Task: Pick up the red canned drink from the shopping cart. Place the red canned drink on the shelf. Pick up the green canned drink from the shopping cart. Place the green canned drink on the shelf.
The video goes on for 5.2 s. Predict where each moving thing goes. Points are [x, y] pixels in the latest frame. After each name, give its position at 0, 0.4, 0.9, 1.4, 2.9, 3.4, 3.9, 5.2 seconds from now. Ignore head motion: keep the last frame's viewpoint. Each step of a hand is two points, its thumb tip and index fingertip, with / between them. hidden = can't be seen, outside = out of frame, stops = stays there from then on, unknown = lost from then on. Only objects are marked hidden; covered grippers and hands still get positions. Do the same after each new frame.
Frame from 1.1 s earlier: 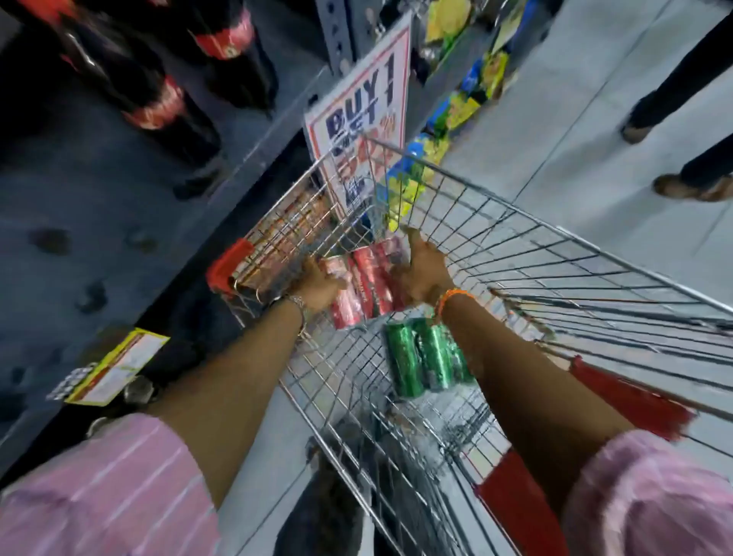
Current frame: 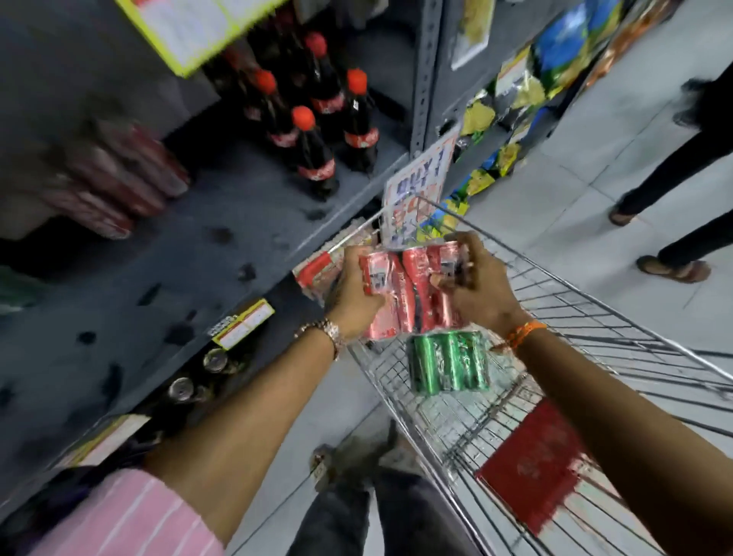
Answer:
six-pack of red cans: [412, 289] [289, 271] [158, 233] [161, 243] hidden [173, 241] stops
six-pack of green cans: [448, 361] [448, 361] [448, 361] [448, 361] [451, 362] [451, 336] [305, 362] outside
left hand: [381, 302]/[372, 256] [242, 314]/[212, 253] [113, 304]/[68, 246] [137, 304]/[96, 261] [433, 355]/[426, 334] [427, 324]/[423, 299] [274, 357]/[246, 317] outside
right hand: [440, 282]/[446, 244] [315, 281]/[315, 229] [193, 267]/[184, 212] [196, 266]/[180, 209] [471, 350]/[471, 335] [475, 320]/[482, 301] [333, 336]/[335, 306] outside

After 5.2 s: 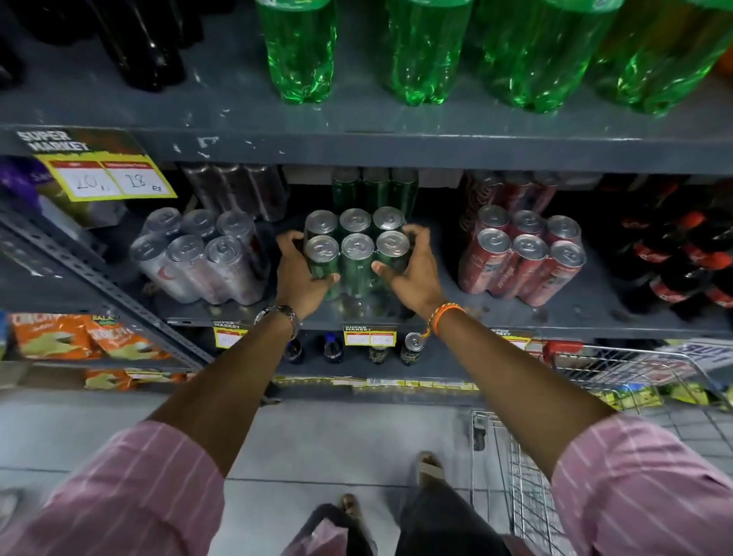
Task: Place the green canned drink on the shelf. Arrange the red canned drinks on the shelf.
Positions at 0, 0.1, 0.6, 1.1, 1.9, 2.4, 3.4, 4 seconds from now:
six-pack of red cans: [522, 254] [522, 254] [522, 254] [522, 254] [522, 254] [522, 254] [527, 266] [529, 269]
six-pack of green cans: [356, 250] [357, 251] [368, 264] stops
left hand: [340, 277]/[305, 243] [346, 259]/[306, 246] [328, 249]/[323, 251] [323, 256]/[324, 262] [330, 262]/[323, 256] [339, 260]/[316, 248] [510, 272]/[492, 274] [514, 273]/[494, 272]
right hand: [374, 266]/[397, 236] [381, 249]/[403, 240] [405, 255]/[407, 264] [412, 264]/[420, 261] [408, 263]/[405, 265] [438, 248]/[450, 239] [594, 256]/[578, 271] [595, 261]/[583, 276]

